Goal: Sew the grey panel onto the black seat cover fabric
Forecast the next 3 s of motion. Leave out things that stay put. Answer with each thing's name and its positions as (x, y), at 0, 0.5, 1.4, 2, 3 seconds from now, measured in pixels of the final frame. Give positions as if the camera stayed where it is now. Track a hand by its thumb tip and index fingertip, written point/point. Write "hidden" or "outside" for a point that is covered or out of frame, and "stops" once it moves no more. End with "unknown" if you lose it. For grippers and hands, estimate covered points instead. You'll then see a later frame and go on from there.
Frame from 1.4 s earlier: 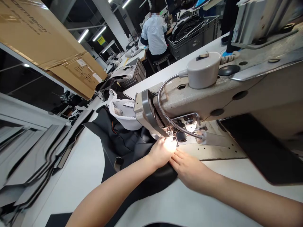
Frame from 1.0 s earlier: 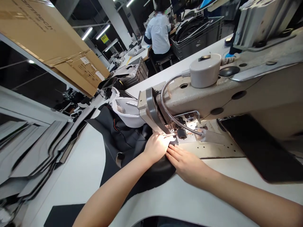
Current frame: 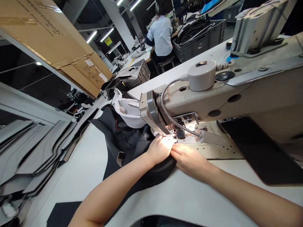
left hand: (172, 143)/(174, 142) (171, 151)/(170, 154) (169, 147)/(165, 152) (169, 147)/(164, 153) (166, 137)/(168, 137)
right hand: (175, 157)/(168, 151) (179, 147)/(176, 142) (181, 140)/(176, 140) (177, 140)/(177, 141) (173, 165)/(166, 155)

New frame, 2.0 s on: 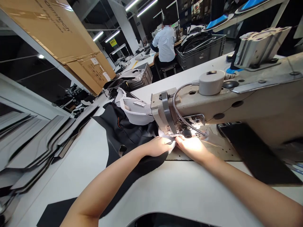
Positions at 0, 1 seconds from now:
left hand: (172, 146)/(167, 152) (169, 137)/(170, 138)
right hand: (179, 141)/(179, 142) (174, 165)/(167, 155)

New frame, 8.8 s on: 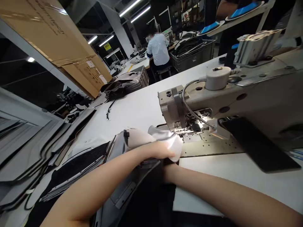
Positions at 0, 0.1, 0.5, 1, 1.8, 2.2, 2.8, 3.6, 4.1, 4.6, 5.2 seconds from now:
black and grey seat cover: (125, 186) (129, 176) (133, 175) (137, 151) (140, 177) (140, 179) (142, 180) (137, 166) (135, 170) (134, 172) (137, 170)
left hand: (176, 154)/(166, 159) (172, 151)/(161, 154) (181, 146)/(172, 148) (172, 154)/(174, 143) unknown

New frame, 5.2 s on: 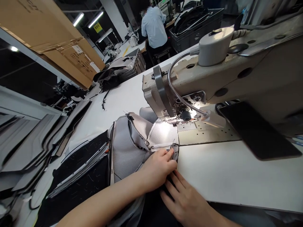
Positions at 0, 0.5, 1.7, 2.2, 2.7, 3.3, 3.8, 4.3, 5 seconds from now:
black and grey seat cover: (126, 161) (128, 159) (132, 148) stops
left hand: (169, 168)/(170, 170) (166, 168)/(170, 170) (170, 142)/(173, 143) (169, 142)/(174, 142) (168, 143)/(173, 143) (168, 144)/(174, 143) (169, 144)/(174, 143) (171, 143)/(175, 142) (171, 143)/(176, 140)
right hand: (165, 198)/(159, 188) (168, 197)/(161, 187) (187, 141)/(177, 142) unknown

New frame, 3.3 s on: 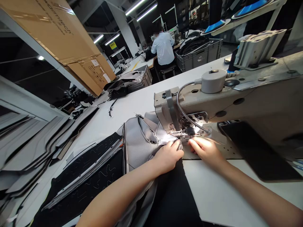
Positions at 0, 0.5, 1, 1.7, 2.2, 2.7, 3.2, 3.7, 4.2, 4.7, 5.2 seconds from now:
black and grey seat cover: (136, 159) (137, 156) (137, 157) (137, 158) (138, 154) (137, 158) (138, 153) (138, 156) stops
left hand: (173, 157)/(178, 156) (173, 157)/(178, 156) (175, 156)/(179, 155) (175, 156)/(181, 153) (174, 156)/(180, 148) (175, 155)/(179, 154) (175, 152)/(178, 151) (178, 150)/(180, 146) (163, 166)/(174, 155) (176, 155)/(175, 155) (174, 156)/(178, 144)
right hand: (190, 141)/(191, 148) (186, 147)/(180, 143) (187, 144)/(182, 142) (185, 146)/(180, 142) (185, 145)/(178, 140) (190, 157)/(187, 157) (175, 169)/(170, 167) (188, 174)/(177, 168) (178, 176)/(170, 165) (181, 174)/(172, 162) (181, 171)/(174, 162)

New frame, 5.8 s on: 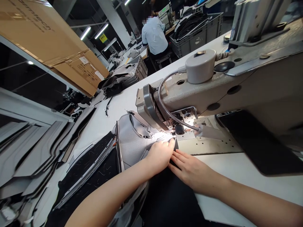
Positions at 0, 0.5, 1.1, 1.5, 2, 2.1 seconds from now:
black and grey seat cover: (130, 156) (130, 153) (130, 151) stops
right hand: (177, 171)/(167, 162) (177, 170)/(167, 161) (191, 178)/(168, 166) (191, 174)/(171, 167) (183, 177)/(166, 168) (182, 176)/(165, 165)

